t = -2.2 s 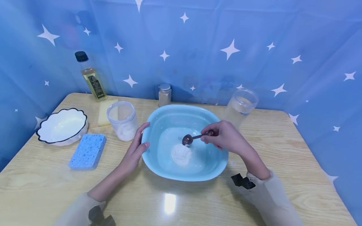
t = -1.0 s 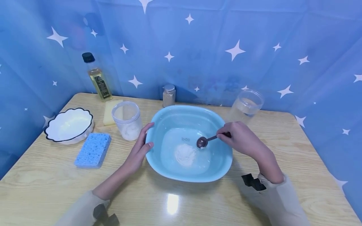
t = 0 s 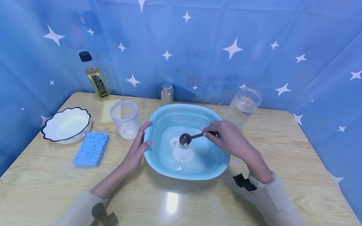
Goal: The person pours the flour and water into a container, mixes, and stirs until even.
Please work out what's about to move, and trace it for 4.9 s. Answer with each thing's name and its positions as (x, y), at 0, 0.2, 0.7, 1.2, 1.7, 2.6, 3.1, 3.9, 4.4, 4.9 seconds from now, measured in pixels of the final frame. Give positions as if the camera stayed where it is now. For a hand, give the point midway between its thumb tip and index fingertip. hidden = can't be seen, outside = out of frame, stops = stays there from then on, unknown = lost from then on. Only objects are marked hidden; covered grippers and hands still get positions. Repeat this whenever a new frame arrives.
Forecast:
dark metal spoon: (194, 137) (201, 135) (188, 142) (204, 138) (191, 144) (198, 139) (205, 138) (199, 148) (202, 142) (200, 143)
right hand: (208, 134) (214, 134) (200, 139) (216, 135) (206, 141) (210, 136) (218, 137) (213, 143) (217, 138) (213, 139)

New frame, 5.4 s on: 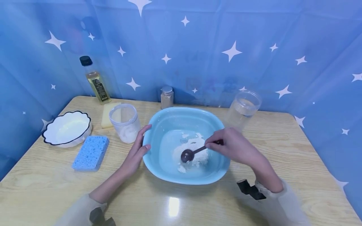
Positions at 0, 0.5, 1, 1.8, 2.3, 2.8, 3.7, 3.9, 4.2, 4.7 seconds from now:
dark metal spoon: (197, 151) (207, 152) (194, 153) (209, 137) (208, 146) (212, 152) (197, 151) (196, 152) (199, 146) (179, 154)
right hand: (211, 147) (220, 147) (209, 147) (222, 134) (222, 144) (223, 148) (208, 150) (207, 151) (211, 146) (193, 149)

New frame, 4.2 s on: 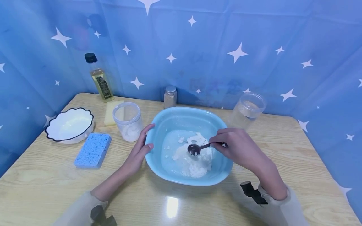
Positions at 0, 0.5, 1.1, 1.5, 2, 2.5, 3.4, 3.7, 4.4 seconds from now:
dark metal spoon: (203, 147) (182, 154) (202, 138) (186, 134) (211, 139) (213, 148) (211, 138) (210, 158) (179, 157)
right hand: (214, 146) (196, 150) (214, 136) (198, 133) (226, 137) (222, 147) (220, 136) (219, 154) (187, 153)

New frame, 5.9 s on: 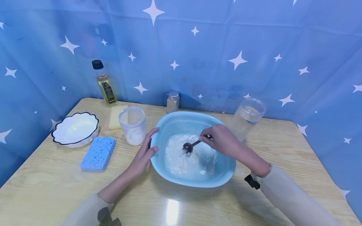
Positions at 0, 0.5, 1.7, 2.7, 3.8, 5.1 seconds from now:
dark metal spoon: (195, 144) (202, 153) (207, 143) (199, 144) (183, 155) (206, 141)
right hand: (205, 141) (212, 148) (217, 139) (210, 141) (193, 150) (216, 138)

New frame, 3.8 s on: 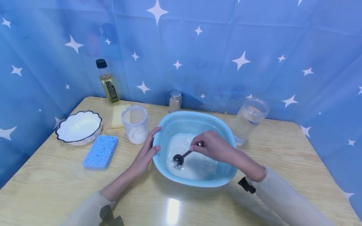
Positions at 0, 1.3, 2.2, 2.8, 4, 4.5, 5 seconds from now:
dark metal spoon: (185, 155) (208, 141) (193, 157) (197, 153) (208, 146) (206, 148) (210, 149)
right hand: (195, 150) (218, 138) (207, 151) (210, 149) (218, 145) (216, 147) (220, 148)

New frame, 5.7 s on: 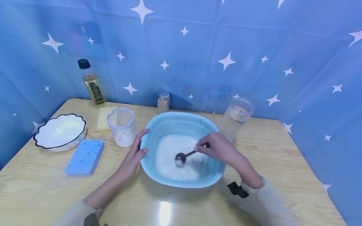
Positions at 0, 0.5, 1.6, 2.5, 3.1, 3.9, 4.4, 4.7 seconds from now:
dark metal spoon: (188, 154) (189, 152) (198, 154) (189, 140) (172, 135) (170, 134) (186, 133) (196, 136)
right hand: (201, 149) (203, 147) (207, 149) (198, 138) (182, 133) (179, 130) (196, 131) (207, 134)

